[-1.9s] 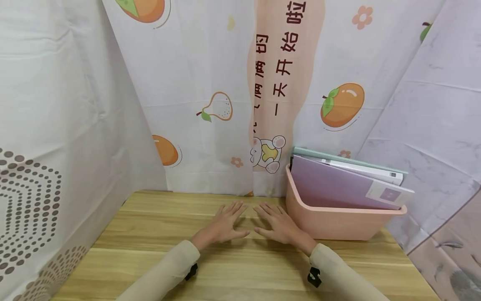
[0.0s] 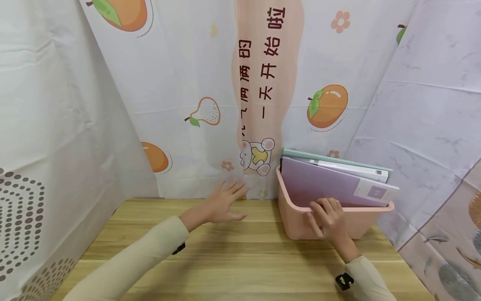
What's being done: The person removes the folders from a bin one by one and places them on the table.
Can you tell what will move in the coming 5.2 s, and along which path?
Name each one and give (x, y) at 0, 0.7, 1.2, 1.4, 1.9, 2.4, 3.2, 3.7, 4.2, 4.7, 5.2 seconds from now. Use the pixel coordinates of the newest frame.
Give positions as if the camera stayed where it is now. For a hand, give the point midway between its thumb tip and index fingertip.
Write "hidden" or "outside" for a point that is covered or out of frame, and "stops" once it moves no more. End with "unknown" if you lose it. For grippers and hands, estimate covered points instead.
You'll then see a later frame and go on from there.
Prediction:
left hand: (248, 201) (264, 183) (272, 172) (275, 172) (287, 162) (293, 159) (290, 159) (287, 160) (286, 162) stops

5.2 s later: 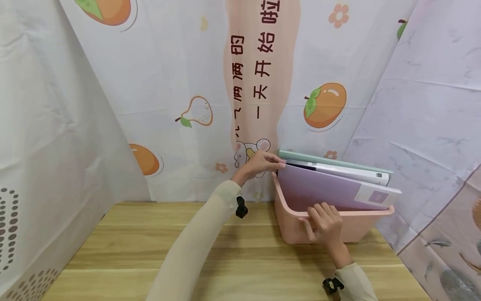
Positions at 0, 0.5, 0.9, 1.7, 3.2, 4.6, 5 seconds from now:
purple folder: (329, 193) (330, 193) (331, 192) (331, 192) (336, 189) (350, 172) (343, 164)
left hand: (284, 166) (286, 165) (287, 165) (288, 164) (291, 157) (294, 126) (285, 108)

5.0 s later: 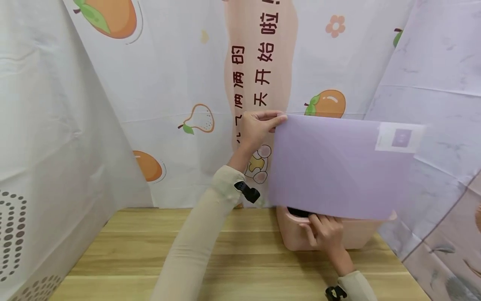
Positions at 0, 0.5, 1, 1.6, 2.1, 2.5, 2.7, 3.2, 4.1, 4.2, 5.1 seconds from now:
purple folder: (340, 169) (318, 164) (296, 159) (300, 163) (299, 164) (286, 162) (282, 160) (274, 164) (243, 161) (237, 161) (217, 177)
left hand: (284, 115) (266, 111) (248, 114) (242, 120) (241, 120) (229, 116) (226, 116) (223, 121) (183, 120) (175, 120) (160, 137)

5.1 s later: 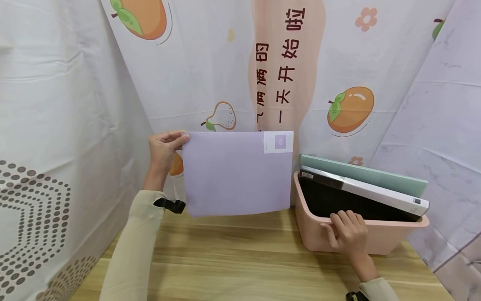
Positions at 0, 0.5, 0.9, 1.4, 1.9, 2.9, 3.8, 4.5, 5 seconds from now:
purple folder: (238, 174) (242, 191) (243, 197) (243, 201) (244, 200) (247, 205) (252, 212) (252, 218) (252, 220)
left hand: (185, 134) (195, 151) (197, 157) (198, 162) (200, 166) (204, 173) (206, 180) (207, 185) (206, 186)

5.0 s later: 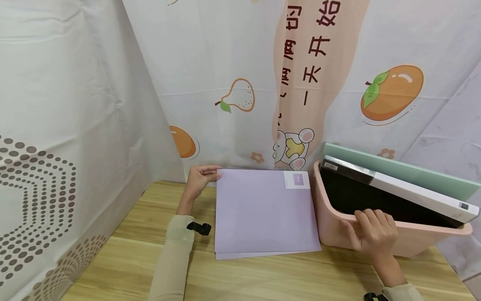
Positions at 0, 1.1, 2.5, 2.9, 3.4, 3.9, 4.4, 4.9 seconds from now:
purple folder: (265, 211) (267, 209) (269, 218) (270, 220) (272, 226) (270, 226) (267, 222) (267, 222)
left hand: (218, 172) (218, 169) (224, 175) (224, 177) (226, 183) stops

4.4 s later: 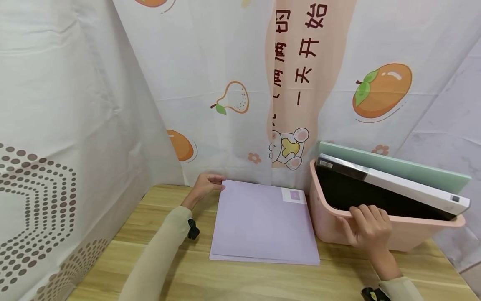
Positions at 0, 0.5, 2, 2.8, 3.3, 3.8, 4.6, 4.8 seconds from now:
left hand: (222, 184) (223, 185) (223, 187) (222, 189) (222, 189) (220, 188) (228, 170) (233, 163)

